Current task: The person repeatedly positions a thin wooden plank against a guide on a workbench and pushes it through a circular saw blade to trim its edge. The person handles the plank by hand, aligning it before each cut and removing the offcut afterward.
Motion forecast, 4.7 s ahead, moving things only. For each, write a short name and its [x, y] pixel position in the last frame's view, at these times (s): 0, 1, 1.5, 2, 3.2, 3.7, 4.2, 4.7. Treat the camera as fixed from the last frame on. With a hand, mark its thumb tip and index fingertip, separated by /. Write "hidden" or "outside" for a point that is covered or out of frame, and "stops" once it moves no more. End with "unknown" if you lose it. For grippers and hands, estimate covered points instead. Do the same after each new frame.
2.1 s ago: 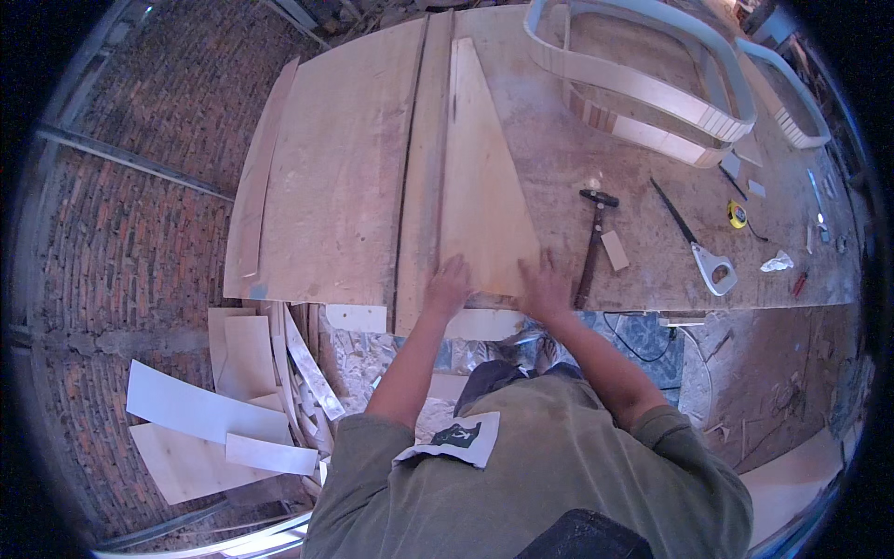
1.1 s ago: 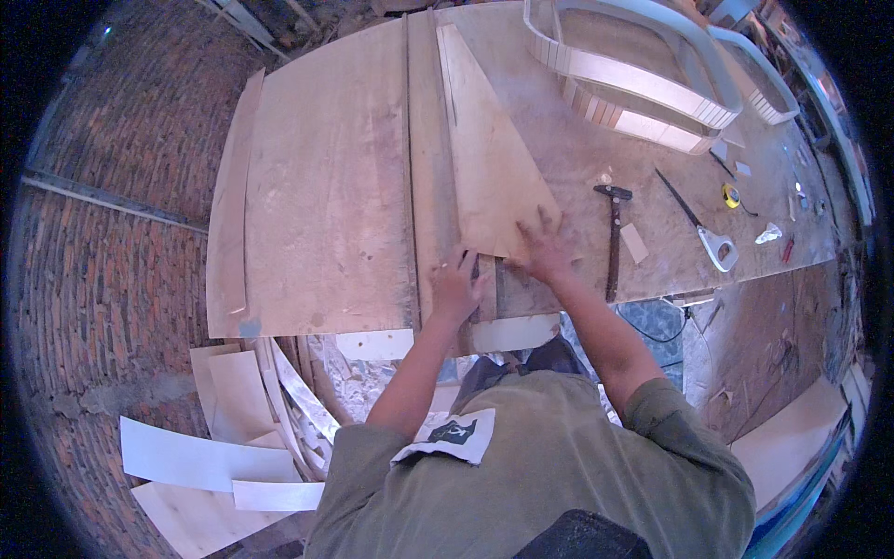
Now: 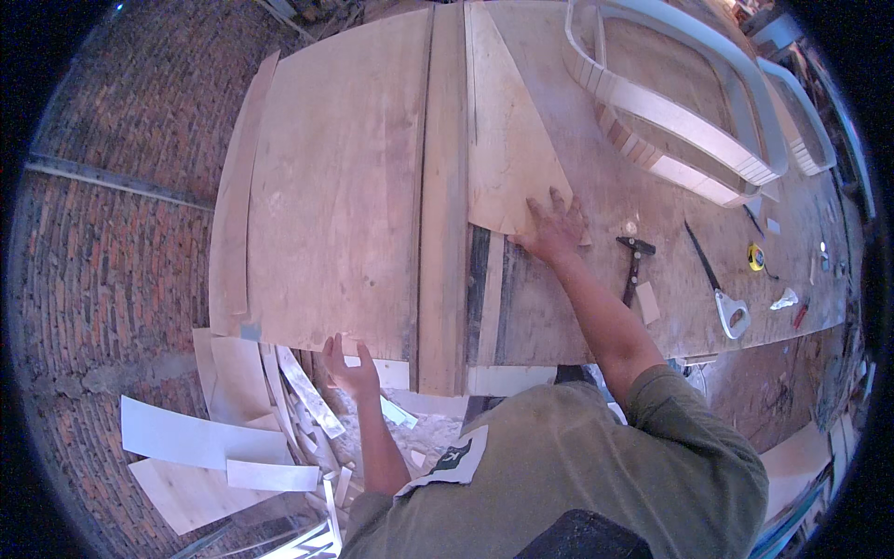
tapered plywood plank: [511, 147] [507, 110] [506, 113] [506, 111] [525, 89] stops
thin wooden offcut strip: hidden [469, 63] [461, 96] [456, 103] [459, 107] [460, 104] [459, 99] [466, 90]
left hand: [360, 345]/[338, 334] [430, 73]/[430, 65] [458, 81]/[457, 69] [461, 76]/[455, 70] [462, 82]/[458, 68] [460, 80]/[459, 65] [461, 82]/[457, 62] [467, 78]/[463, 59]
right hand: [516, 241]/[533, 199] [517, 210]/[529, 174] [516, 215]/[527, 175] [516, 196]/[525, 156] [526, 149]/[541, 118] stops

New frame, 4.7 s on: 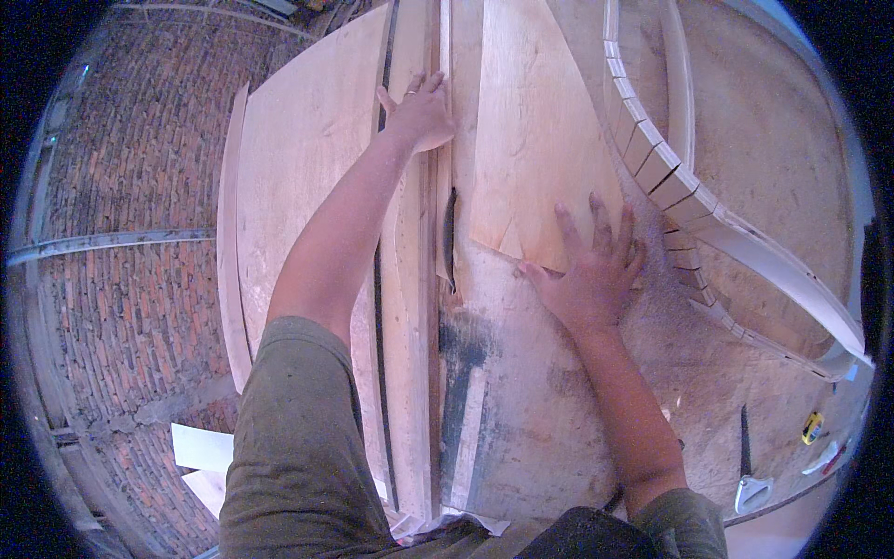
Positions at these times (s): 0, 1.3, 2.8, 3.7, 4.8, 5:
tapered plywood plank: [538, 137] [534, 229] [492, 500] [482, 510] [476, 470] [475, 475]
thin wooden offcut strip: [446, 140] [374, 239] stops
left hand: [447, 114]/[440, 79] [424, 477]/[400, 460] [450, 554]/[457, 542] [475, 552]/[469, 541] [472, 531]/[469, 521] [468, 531]/[466, 521]
right hand: [535, 267]/[563, 207] [587, 369]/[605, 326] [527, 543]/[544, 508] [509, 517]/[508, 485] [502, 493]/[503, 461] [497, 501]/[494, 470]

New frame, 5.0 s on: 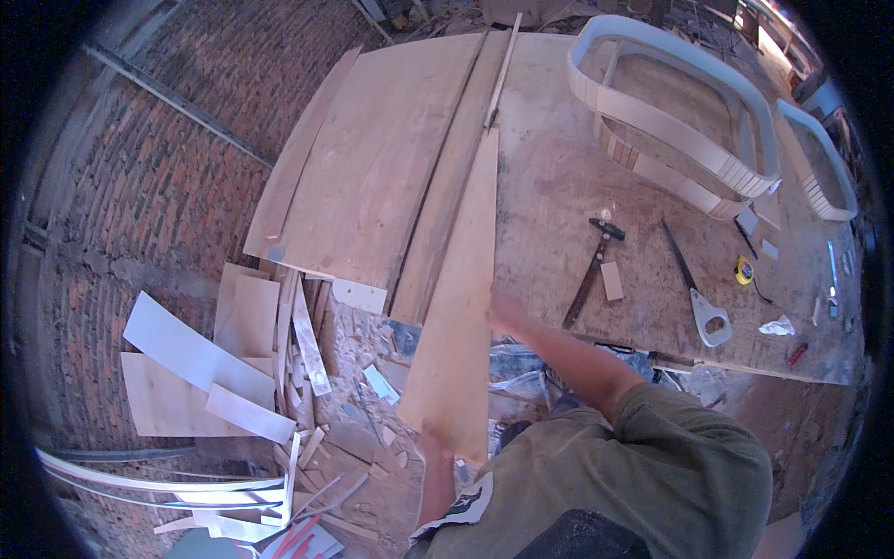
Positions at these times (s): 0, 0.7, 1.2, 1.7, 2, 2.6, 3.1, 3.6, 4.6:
tapered plywood plank: [458, 314] [467, 274] [479, 264] [484, 268] [484, 258] [487, 233] [495, 210] [501, 192] [508, 150]
left hand: [424, 421]/[423, 415] [436, 377]/[438, 370] [449, 357]/[462, 351] [454, 356]/[468, 361] [454, 348]/[469, 356] [461, 343]/[454, 314] [454, 305]/[457, 282] [466, 270]/[470, 252] [433, 315]/[405, 286]
right hand: [482, 312]/[484, 283] [490, 261]/[489, 244] [497, 375]/[500, 333] [495, 392]/[503, 355] [497, 384]/[503, 350] [500, 350]/[507, 316] [505, 326]/[514, 289] [514, 294]/[524, 255] [500, 229]/[519, 196]

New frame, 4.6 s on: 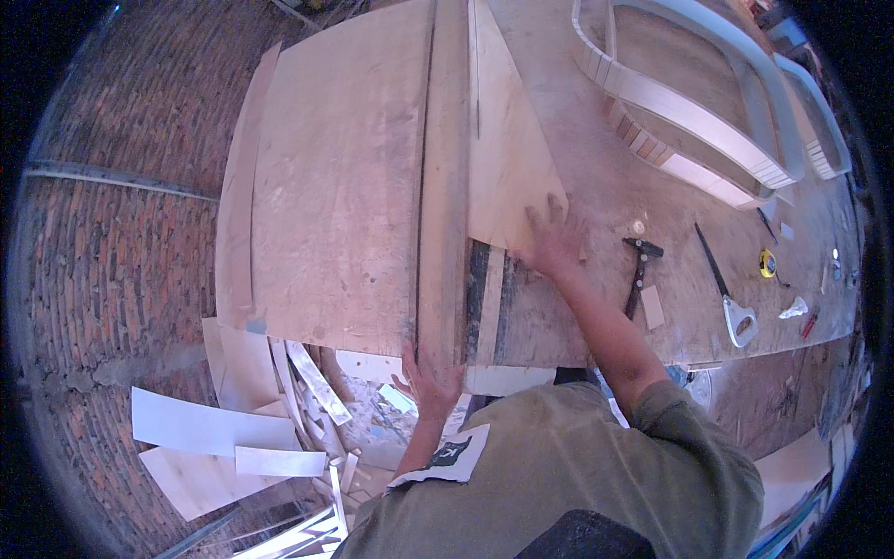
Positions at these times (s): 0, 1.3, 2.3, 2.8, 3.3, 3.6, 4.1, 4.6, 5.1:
tapered plywood plank: [508, 151] [508, 89] [507, 76] [538, 121] [541, 216] [544, 226] [510, 367] [486, 392] [487, 379]
thin wooden offcut strip: [472, 84] [472, 59] [474, 47] stops
left hand: [461, 366]/[421, 342] [462, 365]/[415, 348] [460, 363]/[418, 346] [467, 353]/[432, 339] [535, 362]/[538, 361] [521, 379]/[526, 375] [487, 471]/[485, 462] [494, 497]/[486, 493] [497, 483]/[492, 479]
right hand: [516, 254]/[532, 208] [511, 165]/[525, 124] [513, 155]/[526, 114] [553, 223]/[561, 184] [550, 314]/[561, 288] [559, 310]/[566, 280] [546, 412]/[543, 371] [508, 375]/[507, 334] [512, 361]/[507, 323]

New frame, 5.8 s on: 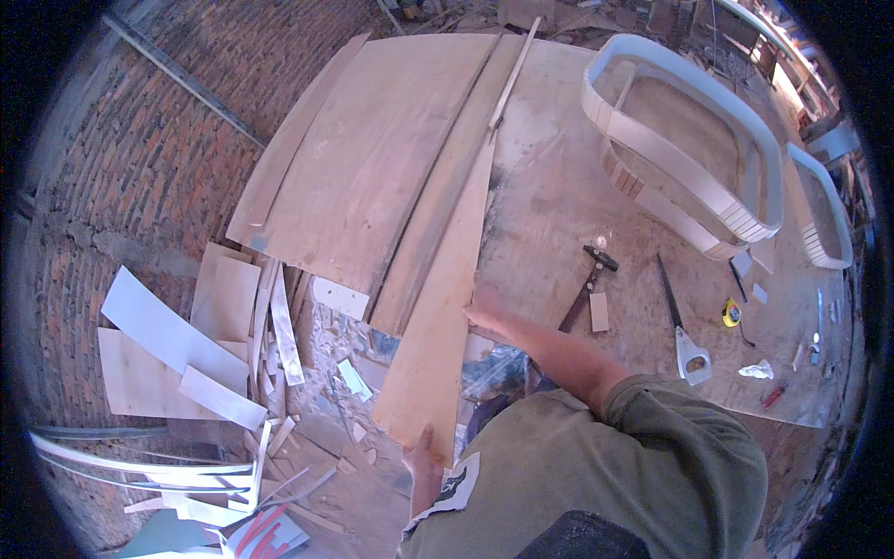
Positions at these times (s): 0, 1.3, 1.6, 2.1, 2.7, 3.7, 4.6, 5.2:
tapered plywood plank: [444, 307] [469, 245] [470, 246] [473, 250] [482, 245] [497, 199] [503, 170] [513, 147]
left hand: [430, 429]/[417, 426] [460, 351]/[450, 355] [463, 345]/[453, 345] [455, 384]/[445, 365] [445, 345]/[447, 314] [461, 280]/[464, 252] [429, 283]/[400, 256] [422, 311]/[385, 289]
right hand: [467, 304]/[471, 277] [482, 293]/[497, 259] [485, 289]/[500, 254] [478, 354]/[481, 319] [470, 358]/[479, 320] [489, 293]/[498, 254] [488, 257]/[506, 225] [502, 218]/[519, 189]

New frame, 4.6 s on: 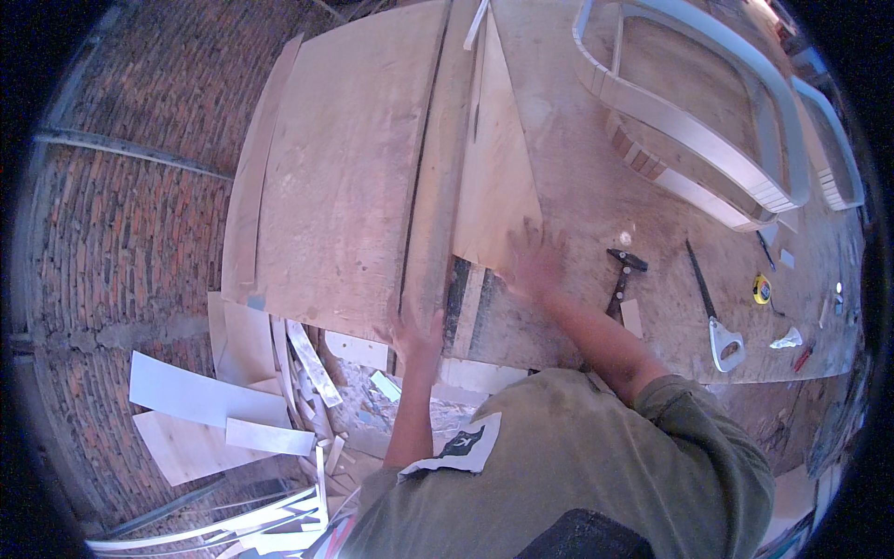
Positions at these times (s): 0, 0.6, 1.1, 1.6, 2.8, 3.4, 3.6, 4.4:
tapered plywood plank: [496, 168] [502, 137] [505, 113] [507, 95] [507, 83] [514, 80] [519, 79] [507, 290]
thin wooden offcut strip: hidden [475, 86] [476, 68] [476, 58] stops
left hand: [443, 314]/[405, 293] [443, 341]/[399, 328] [440, 342]/[398, 329] [439, 344]/[397, 330] [438, 346]/[398, 333] [436, 346]/[403, 333] [437, 346]/[405, 331] [444, 389]/[431, 381]
right hand: [501, 272]/[512, 231] [507, 224]/[518, 186] [511, 192]/[520, 154] [512, 172]/[520, 135] [515, 153]/[523, 117] [541, 144]/[548, 110] [548, 135]/[552, 109] [534, 380]/[531, 352]

